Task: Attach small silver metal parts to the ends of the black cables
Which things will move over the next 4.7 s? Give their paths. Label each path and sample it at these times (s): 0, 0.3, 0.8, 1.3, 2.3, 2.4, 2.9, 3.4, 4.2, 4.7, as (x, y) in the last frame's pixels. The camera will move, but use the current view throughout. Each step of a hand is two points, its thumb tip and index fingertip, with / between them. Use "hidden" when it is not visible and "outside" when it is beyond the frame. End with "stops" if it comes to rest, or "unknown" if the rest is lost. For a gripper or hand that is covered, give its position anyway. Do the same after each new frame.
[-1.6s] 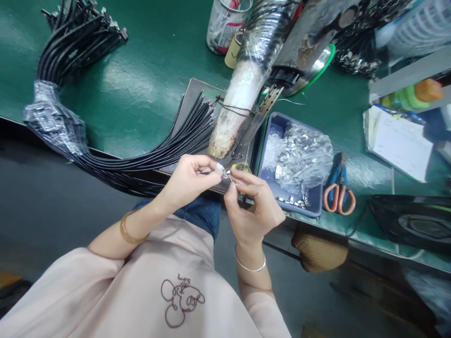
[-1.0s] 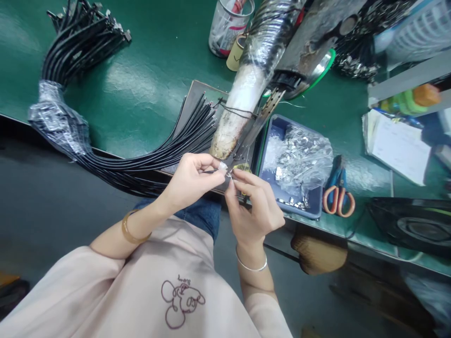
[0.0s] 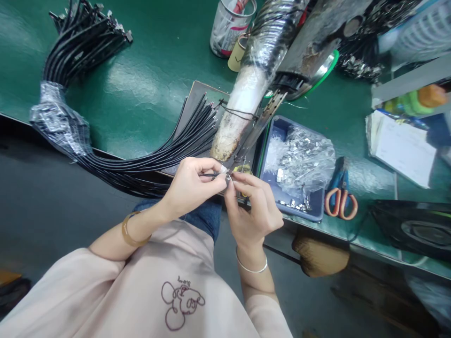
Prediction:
black cable: (209, 175) (209, 174) (208, 178) (202, 189) (207, 179) (207, 179) (207, 177) (205, 188) (204, 202) (203, 191)
small silver metal part: (229, 177) (230, 176) (229, 179) (225, 187) (229, 177) (229, 176) (228, 177) (231, 185) hidden hidden
small silver metal part: hidden hidden hidden hidden hidden hidden hidden hidden (271, 177) (232, 185)
left hand: (228, 180)/(227, 183) (227, 180)/(228, 184) (225, 183)/(227, 187) (223, 191)/(217, 201) (227, 181)/(222, 183) (228, 181)/(221, 182) (227, 179)/(223, 181) (225, 189)/(221, 195) (226, 219)/(217, 221) (222, 192)/(214, 195)
right hand: (230, 181)/(229, 187) (231, 181)/(229, 187) (231, 185)/(231, 188) (230, 190)/(229, 196) (230, 184)/(231, 190) (231, 183)/(230, 189) (229, 183)/(229, 189) (243, 191)/(242, 192) (267, 176)/(272, 183) (233, 188)/(229, 190)

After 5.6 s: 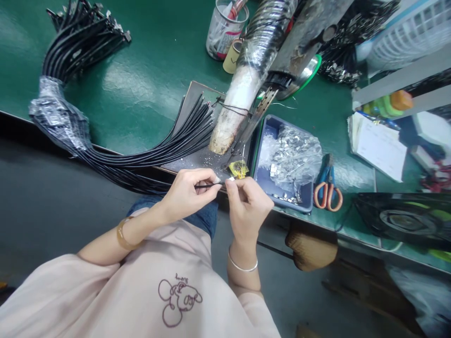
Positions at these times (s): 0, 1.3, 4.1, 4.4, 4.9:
black cable: (204, 186) (203, 174) (194, 195) (203, 181) (201, 183)
small silver metal part: hidden hidden (288, 182) (274, 200) (233, 181)
left hand: (219, 186)/(214, 192) (227, 177)/(222, 180) (212, 220)/(213, 208) (231, 189)/(221, 186) (227, 187)/(216, 184)
right hand: (227, 180)/(227, 190) (230, 181)/(230, 187) (286, 179)/(295, 184) (278, 190)/(285, 199) (236, 187)/(234, 188)

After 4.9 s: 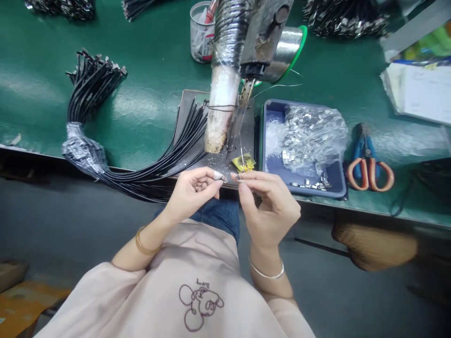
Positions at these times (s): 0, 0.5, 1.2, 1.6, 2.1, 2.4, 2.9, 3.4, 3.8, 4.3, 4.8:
black cable: (204, 185) (202, 186) (203, 186) (206, 190) (204, 188) (204, 184) (205, 177) (206, 173) (207, 172) (209, 180) (208, 185)
small silver metal part: (235, 178) (227, 180) (225, 182) (225, 182) (225, 183) (224, 180) (226, 173) (227, 170) (227, 170) (229, 178) (229, 185)
left hand: (230, 185)/(220, 184) (229, 182)/(220, 191) (225, 186)/(221, 189) (221, 185)/(221, 194) (228, 185)/(220, 191) (226, 184)/(222, 186) (228, 177)/(225, 182) (226, 172)/(222, 177) (226, 173)/(224, 175) (235, 182)/(224, 186) (232, 190)/(227, 194)
right hand: (240, 183)/(236, 185) (233, 182)/(229, 184) (228, 184)/(225, 184) (230, 185)/(222, 187) (228, 186)/(225, 187) (240, 187)/(237, 186) (232, 181)/(231, 184) (233, 178)/(230, 184) (233, 177)/(230, 181) (232, 179)/(230, 181) (231, 185)/(230, 187)

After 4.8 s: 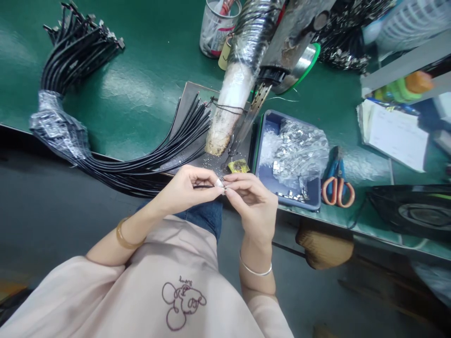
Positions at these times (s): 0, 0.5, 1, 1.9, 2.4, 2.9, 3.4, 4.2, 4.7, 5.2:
black cable: (202, 186) (202, 182) (202, 176) (205, 168) (203, 169) (205, 170) (204, 172) (204, 172) (204, 172) (203, 183)
small silver metal part: (224, 189) (225, 184) (226, 176) (226, 169) (224, 171) (225, 171) (225, 172) (224, 172) (223, 172) (227, 181)
left hand: (226, 194)/(221, 197) (220, 188)/(215, 191) (222, 181)/(220, 185) (225, 174)/(225, 173) (221, 175)/(222, 174) (224, 175)/(222, 177) (221, 178)/(223, 176) (220, 176)/(221, 176) (221, 175)/(222, 176) (222, 185)/(221, 189)
right hand: (225, 188)/(225, 190) (227, 194)/(228, 195) (230, 184)/(228, 187) (230, 177)/(229, 182) (228, 180)/(227, 185) (229, 177)/(228, 180) (228, 179)/(226, 184) (228, 180)/(226, 185) (226, 180)/(224, 186) (230, 178)/(233, 183)

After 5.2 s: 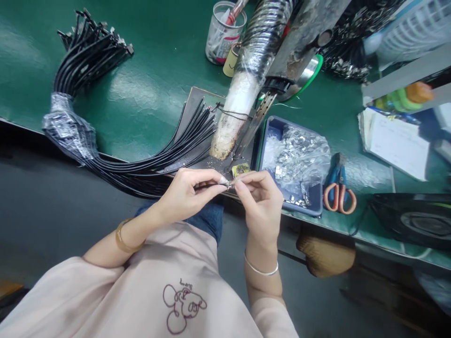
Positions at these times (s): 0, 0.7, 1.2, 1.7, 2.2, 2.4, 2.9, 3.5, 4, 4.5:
small silver metal part: (231, 184) (224, 175) (223, 178) (226, 193) (228, 191) (228, 188) (228, 181) (230, 174) (228, 177) (228, 189)
left hand: (226, 188)/(225, 192) (217, 179)/(215, 183) (218, 182)/(213, 182) (224, 198)/(218, 201) (226, 195)/(219, 198) (226, 193)/(221, 195) (225, 186)/(223, 192) (226, 176)/(223, 181) (225, 180)/(222, 184) (223, 192)/(220, 200)
right hand: (233, 181)/(237, 186) (227, 184)/(225, 186) (225, 187)/(224, 189) (230, 197)/(228, 203) (236, 190)/(234, 197) (235, 186)/(237, 191) (236, 184)/(235, 186) (231, 180)/(228, 183) (231, 184)/(230, 188) (237, 190)/(236, 191)

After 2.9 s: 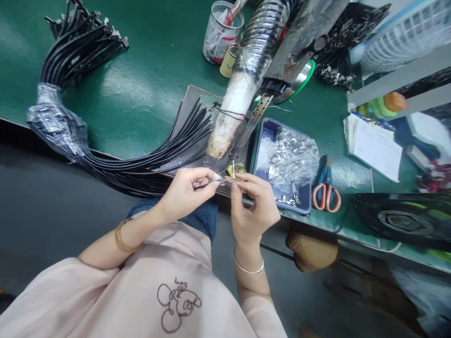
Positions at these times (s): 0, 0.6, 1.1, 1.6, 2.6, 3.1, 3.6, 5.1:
black cable: (203, 185) (205, 177) (205, 178) (200, 190) (204, 195) (203, 187) (205, 191) (201, 184)
small silver metal part: hidden hidden hidden hidden (262, 170) (231, 183) stops
left hand: (220, 185)/(219, 191) (222, 175)/(219, 180) (221, 179)/(218, 183) (219, 191)/(216, 199) (225, 205)/(219, 206) (218, 188)/(211, 194) (213, 191)/(211, 200) (223, 187)/(221, 189)
right hand: (231, 183)/(231, 185) (226, 179)/(224, 181) (226, 183)/(225, 187) (232, 189)/(232, 190) (260, 173)/(262, 176) (234, 189)/(231, 191) (231, 185)/(225, 195) (234, 190)/(235, 191)

